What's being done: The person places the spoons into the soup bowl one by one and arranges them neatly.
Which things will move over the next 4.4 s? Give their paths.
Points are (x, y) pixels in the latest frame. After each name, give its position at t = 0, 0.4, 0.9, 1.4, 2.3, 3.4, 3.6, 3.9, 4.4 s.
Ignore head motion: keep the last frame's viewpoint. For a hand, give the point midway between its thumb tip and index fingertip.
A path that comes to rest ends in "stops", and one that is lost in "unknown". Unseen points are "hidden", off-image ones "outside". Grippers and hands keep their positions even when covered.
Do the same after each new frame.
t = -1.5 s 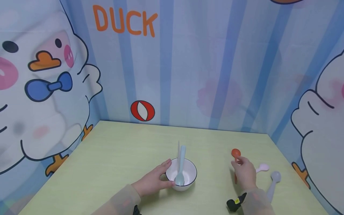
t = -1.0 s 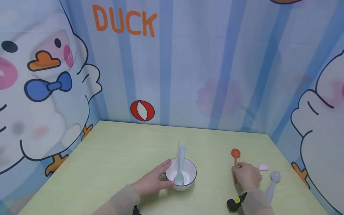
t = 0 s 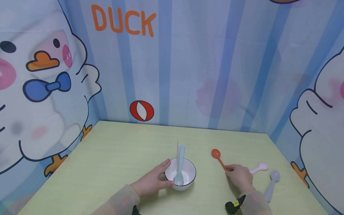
orange long-handled spoon: (223, 164) (217, 166) (212, 170) stops
right hand: (221, 165) (218, 167) (214, 169) (217, 170) (223, 177) (221, 176) (222, 175) (221, 173) (219, 172)

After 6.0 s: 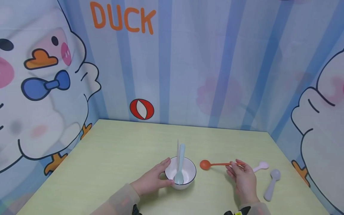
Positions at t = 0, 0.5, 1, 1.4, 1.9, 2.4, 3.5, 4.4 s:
orange long-handled spoon: (221, 164) (222, 164) (224, 161) (223, 158) (215, 154) (208, 153) (191, 160) (185, 163)
right hand: (229, 156) (230, 156) (233, 154) (232, 150) (223, 146) (216, 142) (197, 141) (186, 145)

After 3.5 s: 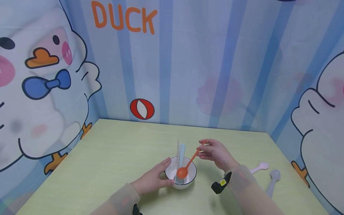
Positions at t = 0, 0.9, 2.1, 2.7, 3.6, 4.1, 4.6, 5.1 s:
orange long-handled spoon: (191, 160) (186, 163) stops
right hand: (197, 142) (187, 145) (185, 145) (186, 146) (202, 150) (217, 153) (234, 152) (247, 155)

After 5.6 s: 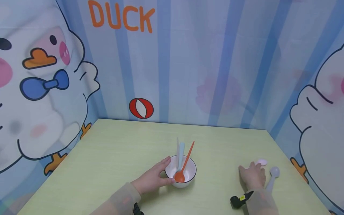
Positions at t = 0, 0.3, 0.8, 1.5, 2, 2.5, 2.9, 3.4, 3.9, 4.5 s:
pink plastic spoon: (253, 168) (250, 167) (241, 167) (227, 166) (221, 168) (216, 171) (215, 174) stops
right hand: (241, 160) (237, 160) (229, 159) (216, 161) (211, 166) (208, 170) (210, 170) (213, 173) stops

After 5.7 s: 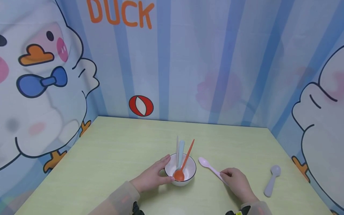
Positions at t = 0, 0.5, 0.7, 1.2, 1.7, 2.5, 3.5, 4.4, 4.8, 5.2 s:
pink plastic spoon: (215, 171) (215, 171) (215, 171) (215, 171) (215, 170) (214, 171) (219, 164) (214, 177) (214, 177) (214, 173)
right hand: (216, 169) (216, 169) (217, 171) (219, 175) (221, 176) (220, 177) (225, 161) (216, 168) (212, 179) (215, 177)

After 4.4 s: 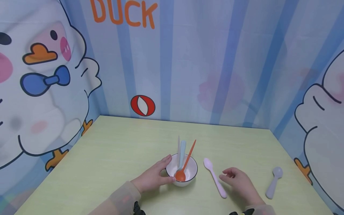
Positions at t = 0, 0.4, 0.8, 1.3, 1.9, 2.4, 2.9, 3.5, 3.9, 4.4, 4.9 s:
pink plastic spoon: (216, 178) (215, 177) (216, 174) (217, 172) (219, 170) (223, 166) (226, 165) (228, 165) (228, 160) (225, 148) (211, 146)
right hand: (217, 169) (213, 180) (217, 178) (222, 177) (222, 171) (225, 161) (231, 158) (234, 156) (234, 152) (231, 141) (218, 138)

